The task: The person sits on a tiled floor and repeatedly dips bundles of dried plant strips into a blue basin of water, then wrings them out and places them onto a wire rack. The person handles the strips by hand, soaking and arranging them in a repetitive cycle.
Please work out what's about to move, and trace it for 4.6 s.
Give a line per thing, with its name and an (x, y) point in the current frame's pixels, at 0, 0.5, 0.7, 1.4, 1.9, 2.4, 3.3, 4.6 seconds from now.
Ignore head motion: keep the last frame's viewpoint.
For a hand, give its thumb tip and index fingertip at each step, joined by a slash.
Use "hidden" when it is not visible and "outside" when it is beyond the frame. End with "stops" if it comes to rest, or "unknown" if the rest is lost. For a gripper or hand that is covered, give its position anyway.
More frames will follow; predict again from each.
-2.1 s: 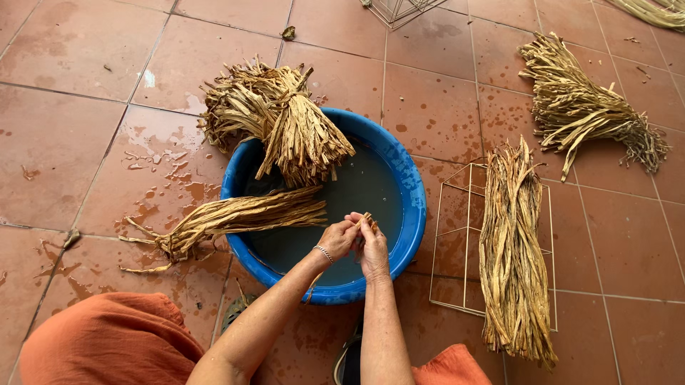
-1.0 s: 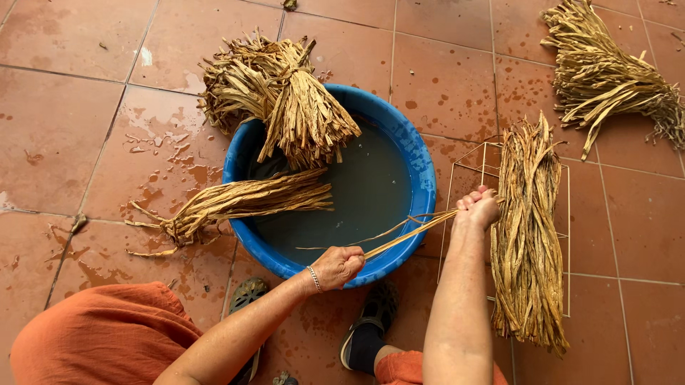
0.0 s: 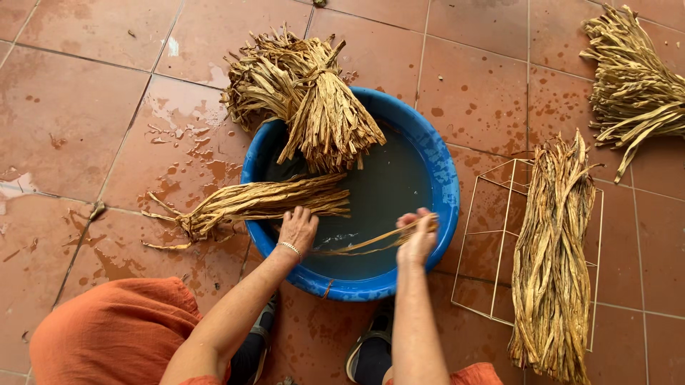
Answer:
handful of dried plant strips: (385, 236) (355, 261) (365, 246) (387, 238) (416, 246) (448, 245) (395, 248) (397, 219)
left hand: (311, 226)/(313, 221) (331, 224)/(331, 221) (350, 240)/(350, 244) (379, 244)/(377, 243) (355, 265)/(347, 268) (325, 260)/(321, 259) (313, 226)/(313, 218) (391, 225)/(385, 232)
right hand: (432, 212)/(423, 208) (378, 216)/(368, 218) (390, 211)/(382, 209) (410, 212)/(401, 214) (489, 226)/(481, 221) (554, 239)/(552, 235) (444, 208)/(432, 208) (422, 199)/(412, 199)

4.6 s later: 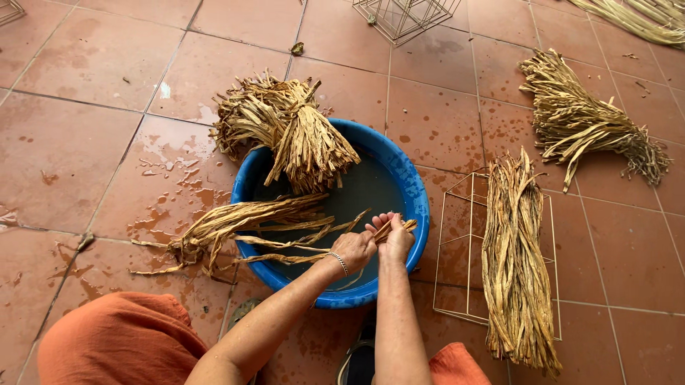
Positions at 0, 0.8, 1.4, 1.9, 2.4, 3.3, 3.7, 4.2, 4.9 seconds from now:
handful of dried plant strips: (377, 233) (435, 249) (463, 241) (419, 259) (399, 267) (378, 263) (371, 250) (395, 234) (457, 243)
left hand: (372, 238)/(367, 246) (320, 276)/(314, 278) (286, 270)/(296, 272) (311, 257)/(312, 258) (325, 269)/(310, 273) (328, 239)/(330, 238) (359, 243)/(362, 239) (384, 242)/(384, 251) (352, 277)/(347, 279)
right hand: (398, 213)/(390, 214) (526, 238)/(527, 235) (583, 212)/(565, 213) (452, 209)/(449, 217) (417, 215)/(412, 217) (375, 224)/(370, 223) (372, 217)/(368, 214) (422, 211)/(413, 213) (561, 227)/(557, 223)

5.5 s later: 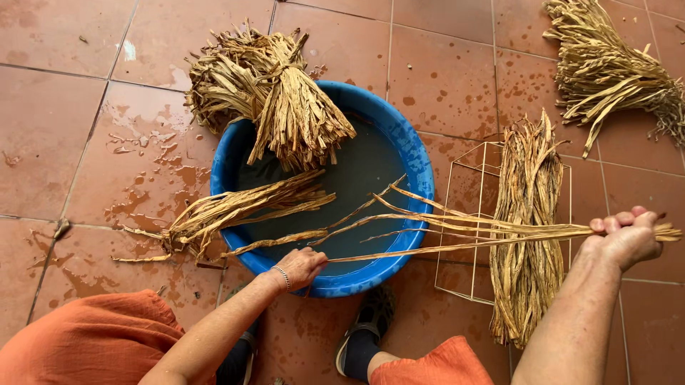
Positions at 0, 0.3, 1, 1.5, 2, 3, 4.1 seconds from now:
handful of dried plant strips: (498, 232) (497, 225) (392, 231) (402, 194) (437, 202) (498, 230) (450, 248)
left hand: (323, 266)/(322, 265) (296, 235)/(301, 228) (359, 197)/(358, 199) (398, 187)/(399, 180) (405, 225)/(401, 225) (343, 255)/(339, 254) (340, 197)/(337, 195)
right hand: (647, 213)/(639, 213) (630, 177)/(608, 182) (396, 177)/(387, 174) (410, 168)/(397, 172) (508, 156)/(498, 157) (652, 221)/(634, 220) (462, 179)/(456, 185)

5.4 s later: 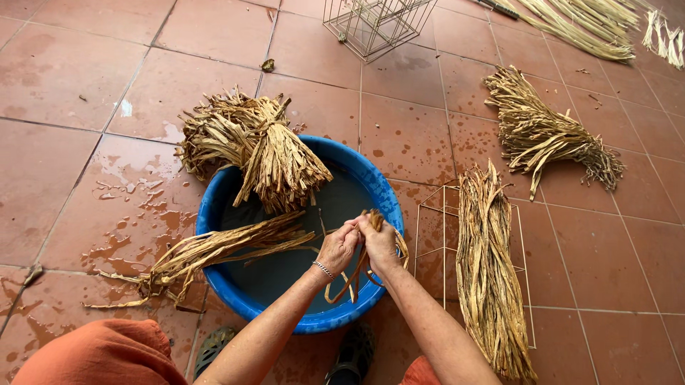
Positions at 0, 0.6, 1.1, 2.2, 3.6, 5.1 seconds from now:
handful of dried plant strips: (369, 246) (391, 244) (414, 243) (392, 260) (413, 243) (434, 252)
left hand: (355, 231)/(360, 235) (354, 260)/(355, 270) (324, 281)/(323, 286) (303, 241)/(301, 240) (380, 261)/(379, 270) (306, 299)/(297, 287)
right hand: (360, 213)/(357, 220) (417, 202)/(414, 203) (470, 210)/(466, 206) (376, 223)/(380, 223) (450, 203)/(443, 203) (486, 211)/(478, 212)

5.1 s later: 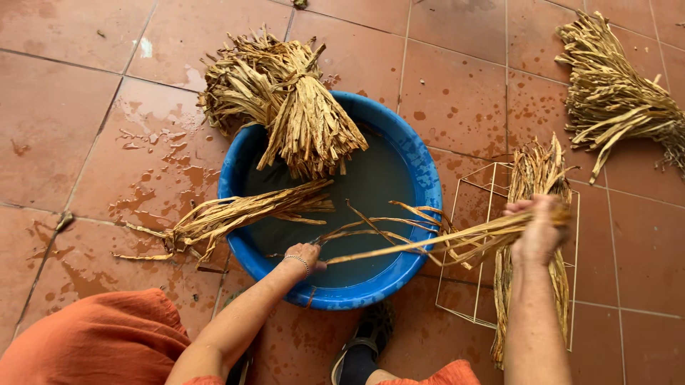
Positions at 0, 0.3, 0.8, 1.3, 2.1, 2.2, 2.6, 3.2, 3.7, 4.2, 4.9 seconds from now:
handful of dried plant strips: (471, 235) (442, 230) (414, 246) (409, 228) (440, 213) (451, 218) (463, 233) (487, 245) (496, 255) (408, 230) (404, 235)
left hand: (327, 266)/(319, 253) (301, 205)/(298, 203) (321, 208)/(317, 207) (395, 216)/(396, 213) (423, 223)/(424, 230) (428, 230)/(424, 236) (406, 257)/(401, 263) (372, 278)/(371, 284) (341, 267)/(336, 275) (312, 277)/(308, 260) (300, 190)/(300, 188)
right hand: (543, 197)/(532, 197) (466, 197)/(460, 194) (412, 204)/(408, 208) (410, 194)/(404, 193) (472, 176)/(465, 178) (491, 177)/(483, 179) (538, 199)/(529, 197) (582, 238)/(586, 233) (613, 255)/(605, 248) (390, 204)/(389, 201) (352, 225)/(351, 217)

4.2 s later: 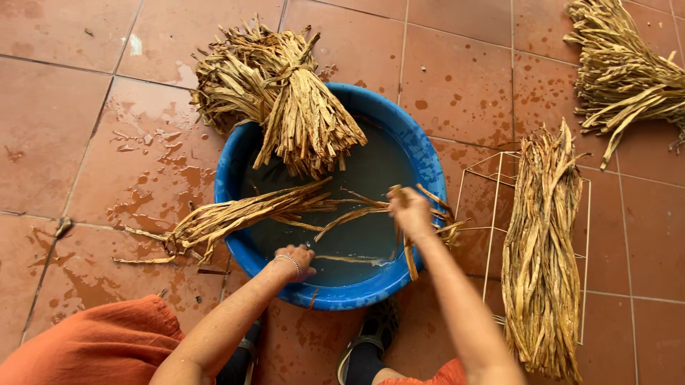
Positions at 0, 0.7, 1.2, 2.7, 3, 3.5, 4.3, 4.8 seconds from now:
handful of dried plant strips: (412, 225) (408, 229) (386, 213) (464, 206) (469, 216) (488, 229) (404, 223) (395, 242)
left hand: (315, 274)/(311, 257) (300, 186)/(301, 185) (355, 209)/(354, 208) (368, 230)/(361, 247) (355, 240)/(350, 256) (329, 243)/(322, 256) (306, 258)/(311, 246) (284, 194)/(285, 191)
right hand: (392, 199)/(392, 196) (355, 221)/(353, 212) (381, 185)/(374, 182) (540, 178)/(543, 173) (565, 201)/(568, 196) (613, 226)/(604, 219) (402, 194)/(408, 186) (340, 226)/(347, 222)

